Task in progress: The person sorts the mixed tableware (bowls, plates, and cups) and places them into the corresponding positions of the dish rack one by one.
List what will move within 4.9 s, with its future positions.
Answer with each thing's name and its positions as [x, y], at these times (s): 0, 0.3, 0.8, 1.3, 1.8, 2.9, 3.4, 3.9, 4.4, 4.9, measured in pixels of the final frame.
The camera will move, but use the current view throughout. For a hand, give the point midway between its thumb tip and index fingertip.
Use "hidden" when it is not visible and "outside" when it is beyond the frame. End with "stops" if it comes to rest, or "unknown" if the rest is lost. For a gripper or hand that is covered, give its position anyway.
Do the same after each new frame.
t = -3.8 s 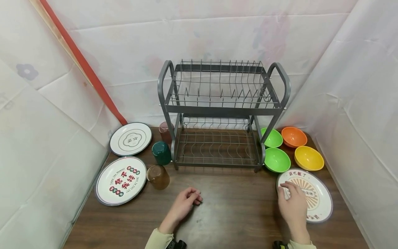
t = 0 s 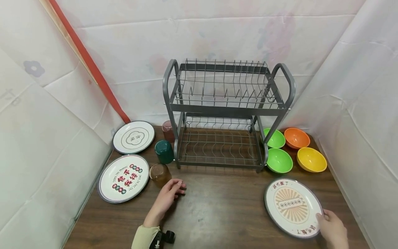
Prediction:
white plate with orange sunburst pattern: [292, 207] [280, 207] [258, 200] [236, 198] [227, 196] [213, 192] [209, 188] [209, 183] [203, 171] [195, 149]
left hand: [176, 183] [179, 184] [183, 184] [193, 187] [198, 187] [187, 180] [185, 177] [188, 174] [179, 165] [161, 146]
right hand: [318, 214] [304, 207] [279, 195] [256, 191] [246, 188] [232, 188] [229, 188] [229, 185] [232, 184] [240, 181]

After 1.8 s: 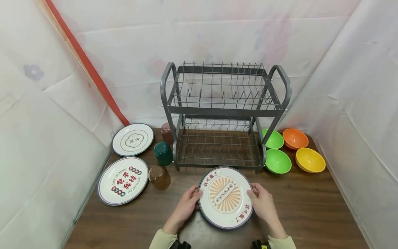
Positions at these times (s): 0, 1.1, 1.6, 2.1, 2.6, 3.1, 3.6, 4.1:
white plate with orange sunburst pattern: [226, 196] [212, 193] [208, 189] [208, 184] [202, 172] [193, 150] [178, 113] [161, 78]
left hand: [197, 188] [186, 181] [184, 178] [187, 175] [177, 166] [159, 148] [143, 119] [127, 89]
right hand: [245, 188] [231, 189] [228, 188] [227, 186] [230, 184] [239, 182] [243, 182] [242, 183]

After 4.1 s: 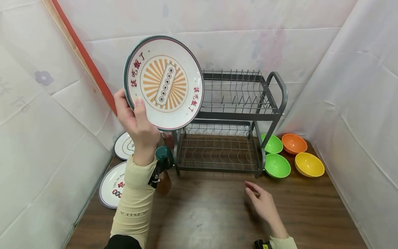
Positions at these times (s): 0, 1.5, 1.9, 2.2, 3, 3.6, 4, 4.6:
white plate with orange sunburst pattern: [164, 83] [171, 60] [177, 62] [182, 66] [183, 66] [181, 66] [179, 68] [178, 68]
left hand: [132, 93] [151, 55] [161, 59] [168, 65] [170, 66] [167, 68] [167, 68] [164, 75]
right hand: [242, 186] [247, 186] [248, 187] [250, 187] [249, 189] stops

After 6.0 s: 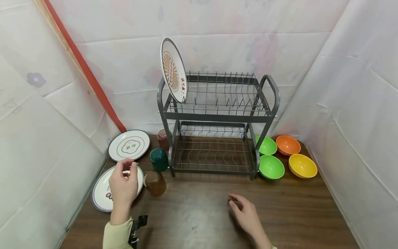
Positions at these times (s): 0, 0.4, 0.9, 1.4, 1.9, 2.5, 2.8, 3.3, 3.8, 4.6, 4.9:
white plate with red Chinese characters: [110, 190] [110, 190] [110, 190] [110, 190] [119, 185] [118, 193] [118, 198] [127, 207] [138, 210] [163, 216] [177, 215]
left hand: [126, 162] [107, 170] [78, 185] [84, 193] [85, 189] [86, 189] [85, 192] [95, 199] [109, 202] [137, 207] [152, 203]
right hand: [224, 199] [227, 200] [226, 200] [227, 200] [227, 200] [232, 198] [240, 195] [247, 194] [245, 195] [235, 198] [230, 199]

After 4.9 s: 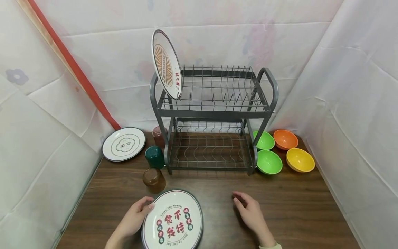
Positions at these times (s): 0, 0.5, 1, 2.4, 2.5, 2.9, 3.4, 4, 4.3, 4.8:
white plate with red Chinese characters: [173, 222] [195, 212] [206, 204] [217, 198] [218, 196] [222, 187] [224, 174] [223, 157] [221, 140] hidden
left hand: [148, 203] [168, 194] [177, 189] [183, 191] [183, 191] [180, 194] [180, 196] [182, 197] [189, 199] unknown
right hand: [229, 197] [222, 196] [224, 196] [233, 191] [234, 190] [236, 180] [237, 161] [235, 144] [235, 126] unknown

